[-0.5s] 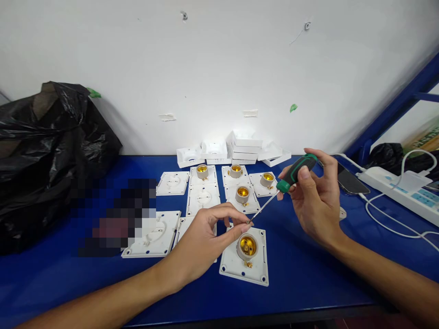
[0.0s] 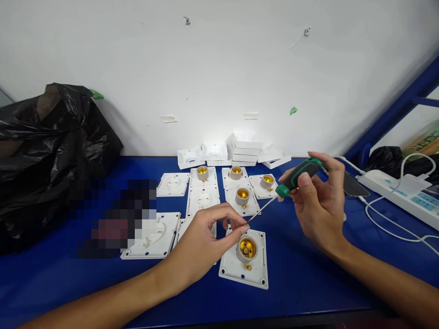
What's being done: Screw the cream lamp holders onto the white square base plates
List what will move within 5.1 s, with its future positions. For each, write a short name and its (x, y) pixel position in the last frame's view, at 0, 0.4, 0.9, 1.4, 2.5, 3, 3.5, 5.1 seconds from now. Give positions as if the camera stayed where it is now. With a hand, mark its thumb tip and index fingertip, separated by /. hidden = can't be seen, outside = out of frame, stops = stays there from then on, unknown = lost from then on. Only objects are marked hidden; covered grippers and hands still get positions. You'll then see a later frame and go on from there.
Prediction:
green and black screwdriver: (292, 182) (298, 193) (301, 195) (311, 222) (298, 223) (291, 223) (291, 224) (293, 237)
left hand: (247, 226)/(247, 232) (242, 227)/(241, 237) (242, 230)/(239, 241) (242, 232)/(240, 245) (259, 272)/(247, 252) (260, 271)/(248, 251) stops
right hand: (298, 177)/(310, 157) (299, 194)/(324, 168) (300, 198)/(333, 170) (289, 235)/(337, 214) (299, 236)/(330, 207) (288, 233)/(316, 209) (287, 233)/(314, 204) (300, 254)/(313, 226)

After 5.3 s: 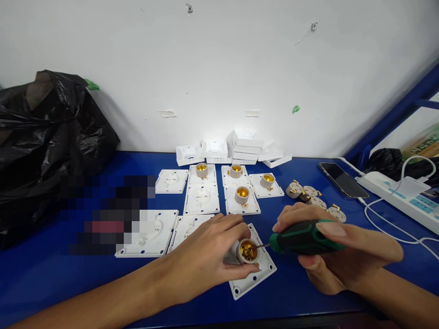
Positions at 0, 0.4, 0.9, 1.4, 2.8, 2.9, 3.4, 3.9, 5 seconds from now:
green and black screwdriver: (297, 239) (303, 237) (294, 236) (291, 238) (294, 234) (295, 232) (284, 226) (277, 227) (284, 231)
right hand: (301, 249)/(329, 229) (320, 260)/(357, 222) (298, 252)/(317, 221) (288, 251)/(301, 220) (296, 247)/(312, 212) (299, 244)/(316, 212) (276, 240)/(302, 203) (274, 249)/(288, 203) (270, 251)/(298, 208)

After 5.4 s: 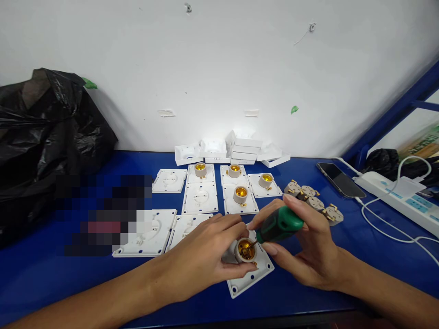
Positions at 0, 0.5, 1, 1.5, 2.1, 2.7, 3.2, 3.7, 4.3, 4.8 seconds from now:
right hand: (265, 248)/(283, 204) (264, 245)/(300, 219) (264, 246)/(287, 217) (266, 245)/(287, 214) (270, 247)/(290, 220) (267, 247)/(294, 224) (267, 250)/(292, 222) (267, 249)/(290, 221) (267, 248)/(288, 221) (268, 249)/(282, 218)

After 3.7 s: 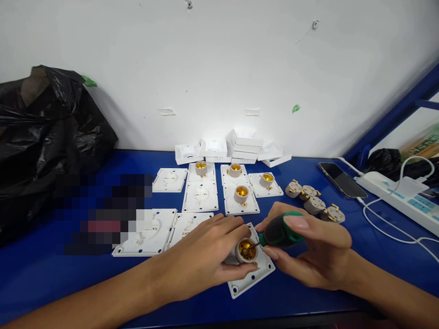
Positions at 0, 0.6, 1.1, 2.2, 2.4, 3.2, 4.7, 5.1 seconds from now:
green and black screwdriver: (279, 231) (278, 230) (277, 229) (277, 236) (277, 236) (277, 239) (280, 241) (280, 241)
left hand: (254, 264)/(252, 249) (255, 266)/(251, 250) (256, 268)/(253, 248) (252, 268)/(248, 256) (252, 270)/(248, 258) (252, 270)/(247, 255) stops
right hand: (268, 250)/(293, 222) (269, 249)/(292, 222) (269, 250)/(285, 218) (271, 256)/(286, 227) (271, 255)/(286, 230) (270, 259)/(275, 232) (269, 262)/(248, 248) (271, 265)/(246, 248)

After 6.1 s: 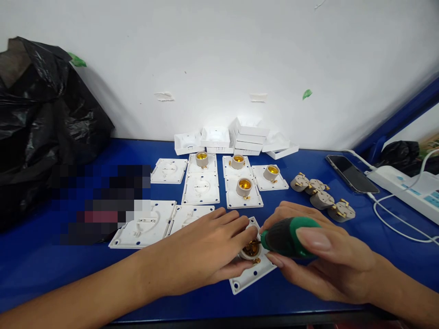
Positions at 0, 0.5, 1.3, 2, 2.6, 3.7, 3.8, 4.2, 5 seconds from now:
right hand: (277, 253)/(250, 241) (277, 257)/(253, 243) (276, 260)/(249, 246) (273, 263)/(248, 243) (275, 255)/(264, 237) (277, 253)/(292, 226) (277, 254)/(297, 229) (277, 255)/(287, 233) (277, 259)/(281, 240)

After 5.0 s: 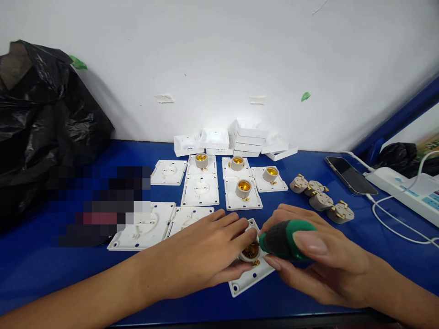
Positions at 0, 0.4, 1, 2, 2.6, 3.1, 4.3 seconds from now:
left hand: (253, 266)/(247, 248) (251, 267)/(247, 249) (249, 268)/(247, 246) (248, 266)/(249, 246) (247, 265)/(249, 251) (249, 265)/(250, 250) (253, 273)/(245, 257)
right hand: (277, 261)/(279, 242) (273, 264)/(257, 251) (272, 260)/(242, 250) stops

